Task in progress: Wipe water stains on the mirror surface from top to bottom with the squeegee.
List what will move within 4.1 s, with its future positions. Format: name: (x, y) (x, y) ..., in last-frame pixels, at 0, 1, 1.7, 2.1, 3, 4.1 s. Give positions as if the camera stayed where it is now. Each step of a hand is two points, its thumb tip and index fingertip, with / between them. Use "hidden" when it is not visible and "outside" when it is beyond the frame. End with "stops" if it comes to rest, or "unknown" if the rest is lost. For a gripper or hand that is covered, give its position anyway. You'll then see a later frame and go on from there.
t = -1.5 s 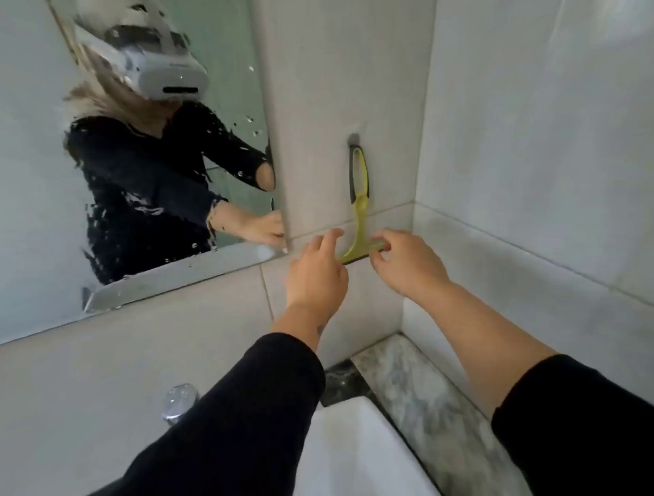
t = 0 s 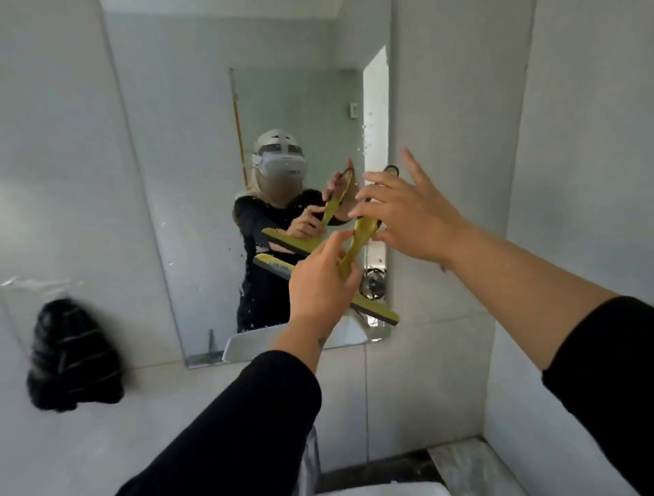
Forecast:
yellow-green squeegee: (347, 264) outside outside outside (355, 46) (205, 91)
left hand: (356, 263)/(353, 232) (177, 127)/(139, 91) (213, 141)/(152, 96) (249, 149)/(195, 99) (251, 152)/(196, 100) (222, 184)/(135, 127)
right hand: (373, 236)/(355, 214) outside outside (324, 8)/outside (351, 75)/(355, 40) (230, 125)/(205, 83)

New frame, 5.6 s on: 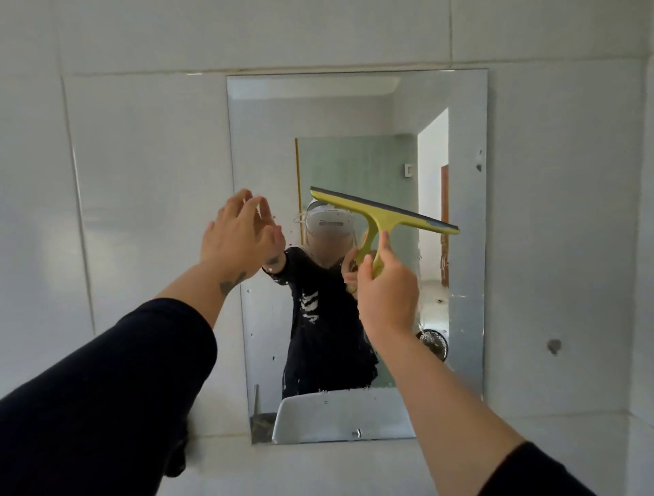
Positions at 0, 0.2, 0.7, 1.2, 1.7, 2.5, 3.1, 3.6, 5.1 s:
yellow-green squeegee: (384, 225) (333, 233) (305, 247) (379, 241) (445, 253) (321, 301) (320, 316) (407, 312) (294, 372)
left hand: (271, 223)/(259, 195) (248, 231)/(240, 202) (259, 256)/(248, 223) (302, 261)/(288, 224) (312, 269)/(292, 232) (245, 290)/(236, 252) (278, 319)/(270, 279) (309, 334)/(304, 284) (253, 378)/(246, 330)
right hand: (370, 250)/(385, 224) (319, 262)/(333, 230) (324, 276)/(307, 246) (403, 265)/(382, 240) (453, 286)/(445, 253) (316, 331)/(323, 297) (346, 344)/(321, 310) (425, 341)/(407, 309) (305, 416)/(296, 372)

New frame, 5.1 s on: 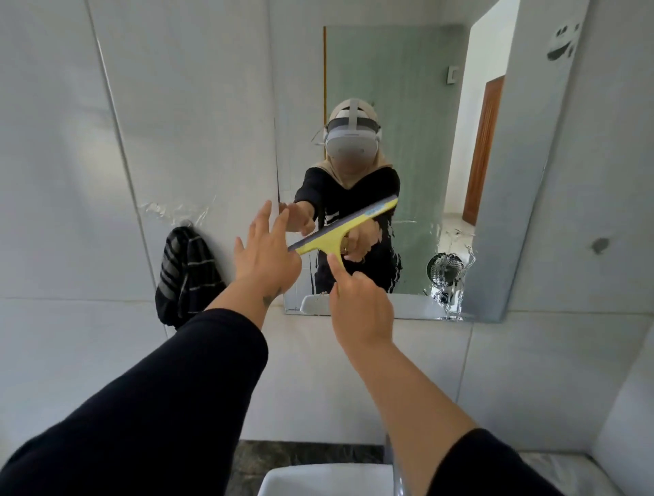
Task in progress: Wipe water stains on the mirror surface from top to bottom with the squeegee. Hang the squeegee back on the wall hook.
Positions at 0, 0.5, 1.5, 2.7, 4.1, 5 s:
yellow-green squeegee: (331, 244) (417, 252) (483, 295) (345, 324) (529, 350) outside
left hand: (290, 249)/(283, 205) (348, 259)/(343, 214) (346, 261)/(349, 232) (308, 278)/(320, 233) (407, 323)/(416, 272) (582, 361)/(570, 352)
right hand: (340, 284)/(333, 246) (427, 283)/(410, 248) (466, 318)/(465, 291) (359, 355)/(341, 313) (517, 370)/(511, 341) outside

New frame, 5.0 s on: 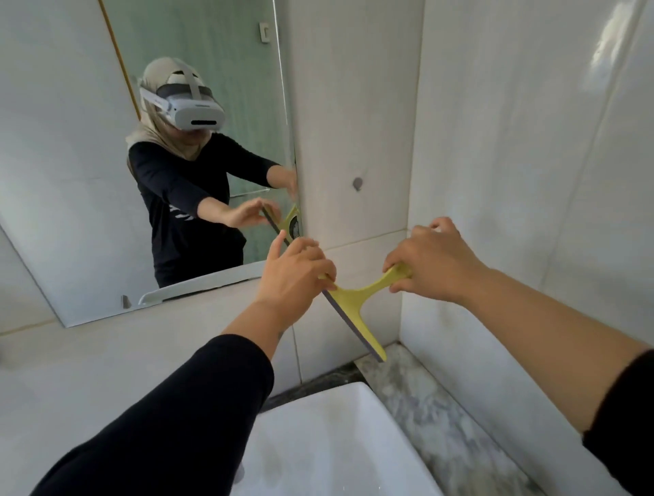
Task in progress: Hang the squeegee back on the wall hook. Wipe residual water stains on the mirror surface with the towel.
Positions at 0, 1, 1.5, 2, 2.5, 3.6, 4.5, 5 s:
yellow-green squeegee: (358, 298) (364, 262) (369, 262) (362, 244) (362, 236) stops
left hand: (336, 280)/(331, 275) (347, 277)/(351, 257) (361, 293)/(357, 267) (323, 296)/(323, 274) (130, 301)/(139, 286) outside outside outside
right hand: (384, 284)/(383, 268) (348, 215)/(370, 174) (352, 228)/(366, 186) (331, 276)/(339, 249) (152, 280)/(165, 277) outside outside outside

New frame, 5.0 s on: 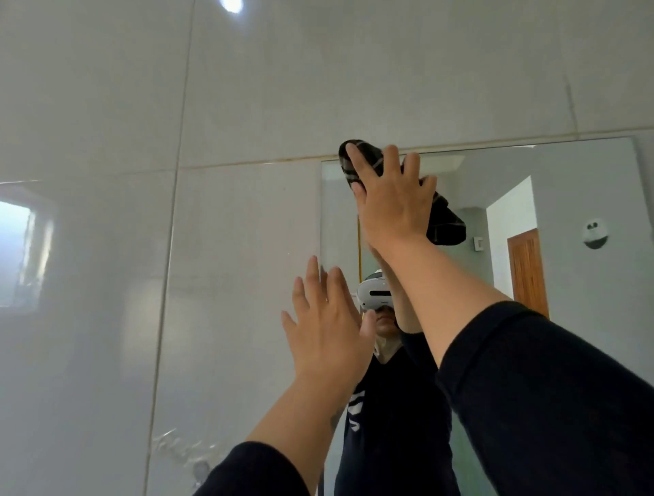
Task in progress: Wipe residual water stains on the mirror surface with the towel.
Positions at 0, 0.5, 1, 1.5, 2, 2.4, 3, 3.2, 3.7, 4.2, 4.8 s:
black striped towel: (388, 189) (542, 179) (623, 216) (410, 238) (453, 290) (621, 309) (527, 349) (410, 349) (440, 422) outside outside
left hand: (372, 306)/(336, 265) (403, 307)/(380, 259) (406, 309)/(380, 259) (339, 288)/(343, 265) (359, 326)/(352, 293) (388, 348)/(376, 303) (358, 348)/(352, 304) (328, 359)/(316, 315) (357, 456)/(349, 393) outside/(381, 434) outside/(362, 441)
right hand: (358, 181)/(357, 142) (502, 165)/(515, 125) (596, 186)/(631, 155) (370, 230)/(373, 191) (410, 285)/(408, 246) (568, 282)/(585, 244) (480, 317)/(499, 277) (371, 338)/(374, 294) (402, 405)/(396, 358) (627, 476)/outside outside/(426, 450)

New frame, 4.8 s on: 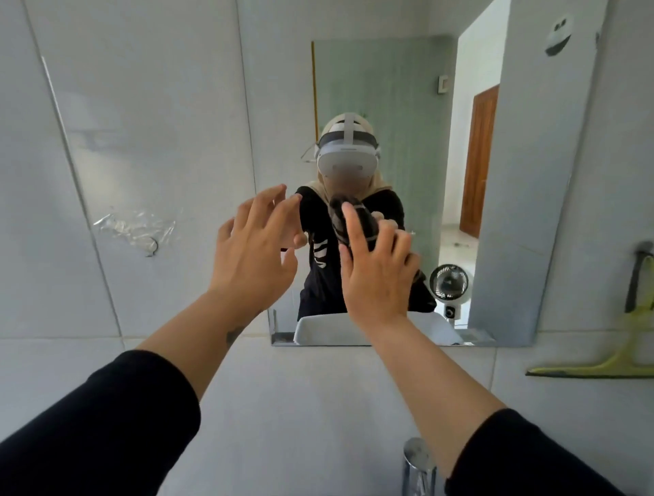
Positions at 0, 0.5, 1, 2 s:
black striped towel: (370, 245) (337, 304) (494, 295) (322, 346)
left hand: (289, 251)/(295, 197) (274, 314)/(271, 258) (351, 334)/(346, 276) (257, 371)/(246, 319)
right hand: (345, 244)/(353, 203) (323, 318)/(291, 282) (477, 284)/(508, 252) (299, 353)/(324, 319)

